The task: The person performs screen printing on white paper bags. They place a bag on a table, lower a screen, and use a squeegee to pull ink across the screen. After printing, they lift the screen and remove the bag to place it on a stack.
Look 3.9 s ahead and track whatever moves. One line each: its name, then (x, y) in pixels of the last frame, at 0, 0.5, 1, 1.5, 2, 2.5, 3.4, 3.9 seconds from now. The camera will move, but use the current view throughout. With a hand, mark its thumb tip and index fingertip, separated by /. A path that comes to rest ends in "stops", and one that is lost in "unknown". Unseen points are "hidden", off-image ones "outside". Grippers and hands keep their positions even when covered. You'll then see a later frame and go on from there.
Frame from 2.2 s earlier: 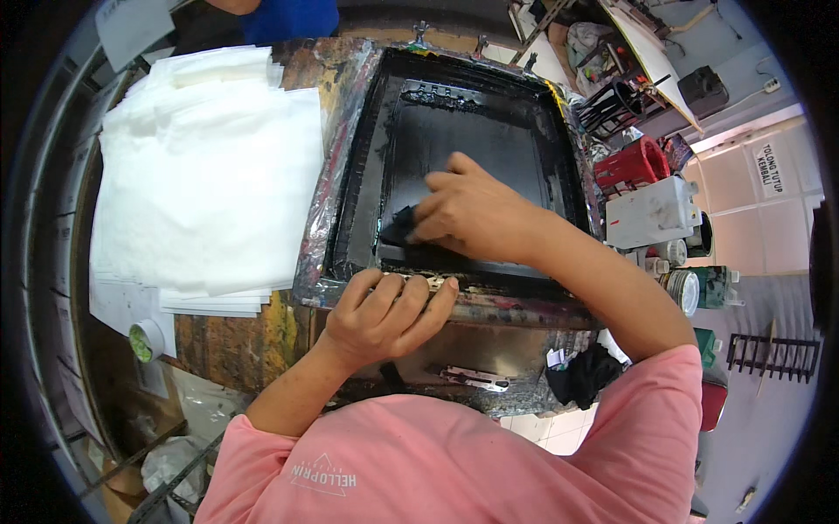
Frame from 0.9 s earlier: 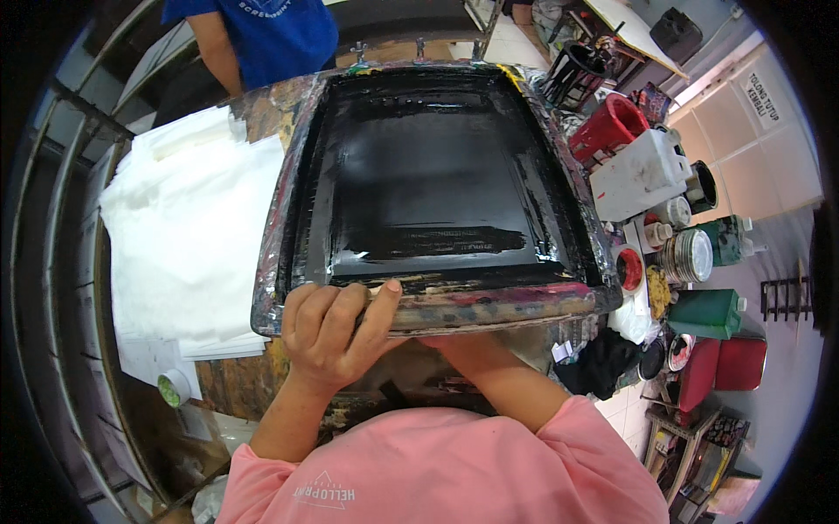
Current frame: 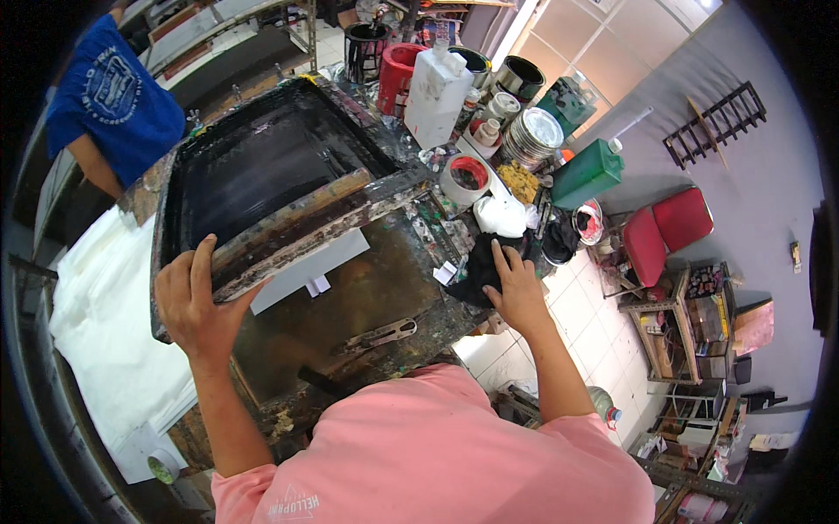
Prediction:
ink-stained screen printing frame: (278, 183) (255, 183) (242, 187) (238, 195) (240, 196) (242, 195) (247, 194) (224, 180)
large black cloth: (482, 271) (418, 272) hidden hidden hidden hidden (423, 244) (533, 260)
left hand: (254, 276)/(209, 235) (270, 285)/(219, 244) (286, 296)/(239, 271) (254, 289)/(252, 276) (256, 291)/(254, 277) (268, 290)/(253, 278) (286, 292)/(243, 267) (250, 245)/(186, 197)
right hand: (489, 290)/(498, 245) (441, 266)/(426, 247) (293, 248)/(277, 244) (299, 252)/(282, 250) (312, 247)/(295, 246) (305, 245)/(286, 243) (451, 214)/(428, 208) (550, 262)/(550, 239)

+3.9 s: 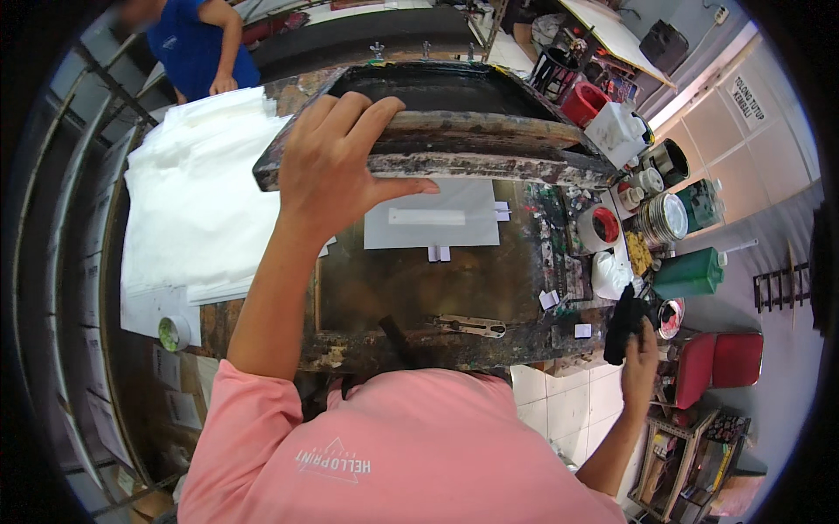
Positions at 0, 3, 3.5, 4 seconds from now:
ink-stained screen printing frame: (439, 115) (383, 44) (366, 40) (393, 40)
wooden squeegee: (478, 131) hidden outside outside
large black cloth: (625, 324) hidden (582, 316) (582, 316)
test paper with overlapping black logos: hidden outside (301, 308) (363, 207)
left hand: (429, 183)/(395, 108) (238, 496)/(211, 493) (341, 283)/(352, 231) (411, 300)/(436, 263)
right hand: (631, 334)/(639, 314) outside outside outside/(451, 6)

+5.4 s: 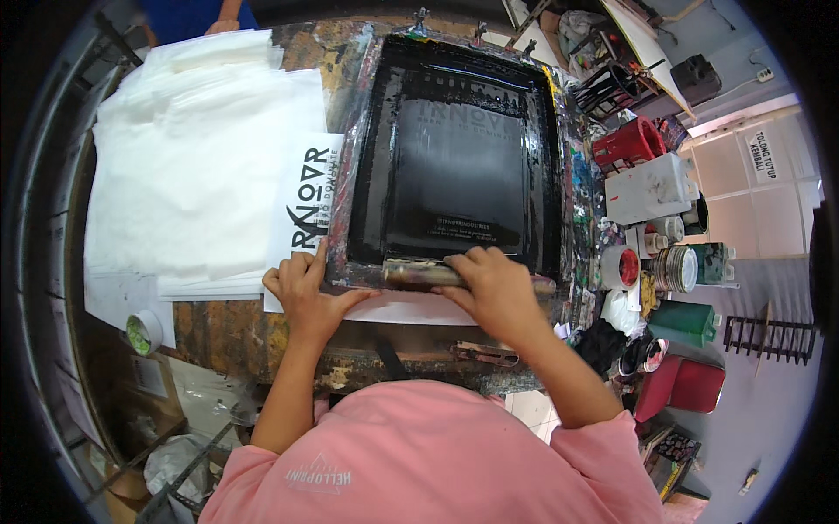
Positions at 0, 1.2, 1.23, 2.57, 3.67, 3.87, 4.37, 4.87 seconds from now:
ink-stained screen printing frame: (455, 160) (539, 135) (542, 129) hidden (460, 159) (452, 158) (463, 161) (464, 162)
wooden squeegee: (468, 276) (604, 128) (606, 123) hidden (489, 78) (476, 73) (477, 255) (469, 275)
test paper with overlapping black logos: (380, 307) (380, 307) (380, 307) outside hidden hidden hidden hidden
left hand: (372, 296)/(326, 240) (308, 258)/(236, 207) (303, 270)/(237, 221) outside (379, 302)/(318, 233) (379, 308)/(317, 237) (377, 291)/(319, 227) (372, 297)/(327, 235)
right hand: (451, 293)/(452, 261) (539, 99)/(588, 111) (541, 88)/(590, 104) unknown

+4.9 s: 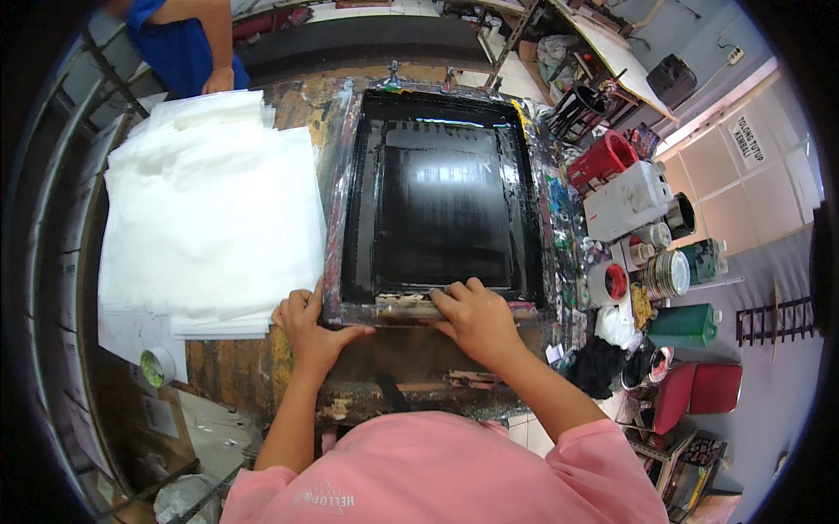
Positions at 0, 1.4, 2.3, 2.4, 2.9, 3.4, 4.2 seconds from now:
ink-stained screen printing frame: (442, 203) (467, 165) (490, 96) (489, 107) (474, 86) (449, 62) (453, 60)
wooden squeegee: (456, 308) (526, 169) (543, 55) (546, 73) (538, 46) (522, 26) outside
left hand: (369, 335)/(324, 280) (318, 225)/(260, 179) (384, 140)/(379, 130) (385, 130)/(380, 115) (309, 275)/(306, 258) (354, 349)/(343, 337) (357, 360)/(343, 341)
right hand: (435, 322)/(436, 293) (480, 181)/(510, 158) (495, 38)/(529, 40) (494, 52)/(531, 51) (497, 34)/(529, 39) (522, 15)/(545, 22) outside/(542, 3)

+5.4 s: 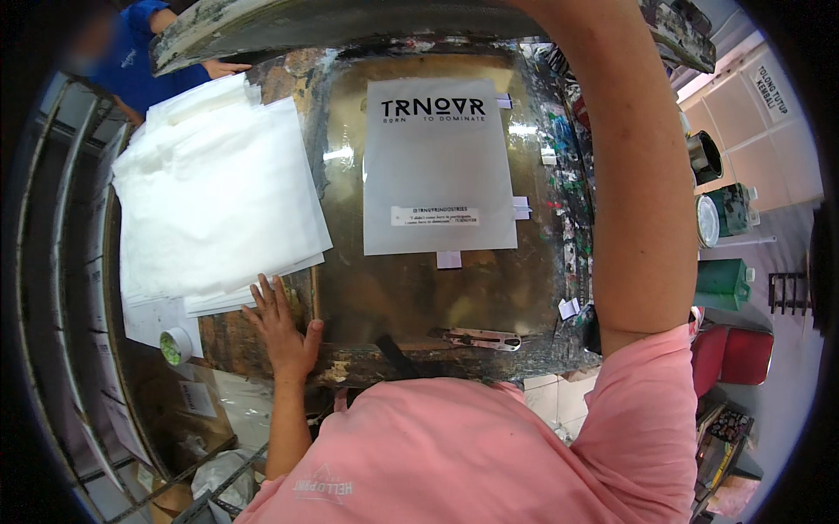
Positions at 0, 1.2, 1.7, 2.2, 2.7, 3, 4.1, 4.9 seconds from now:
ink-stained screen printing frame: (433, 18) (396, 1) (395, 2) outside outside outside outside outside

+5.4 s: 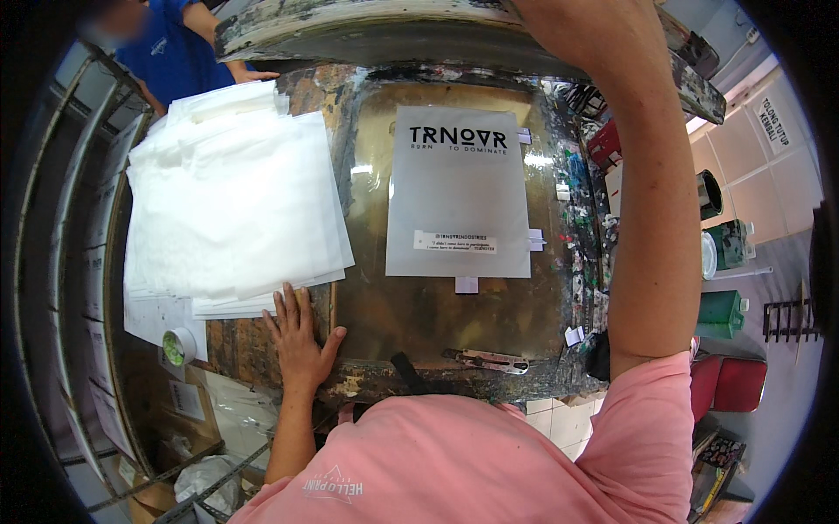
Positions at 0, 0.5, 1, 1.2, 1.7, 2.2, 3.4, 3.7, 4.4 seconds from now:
ink-stained screen printing frame: (446, 34) (449, 36) (447, 36) (446, 36) (458, 32) (483, 48) (403, 12) (419, 36) (463, 44)
right hand: outside outside outside outside outside/(523, 5) outside outside outside outside

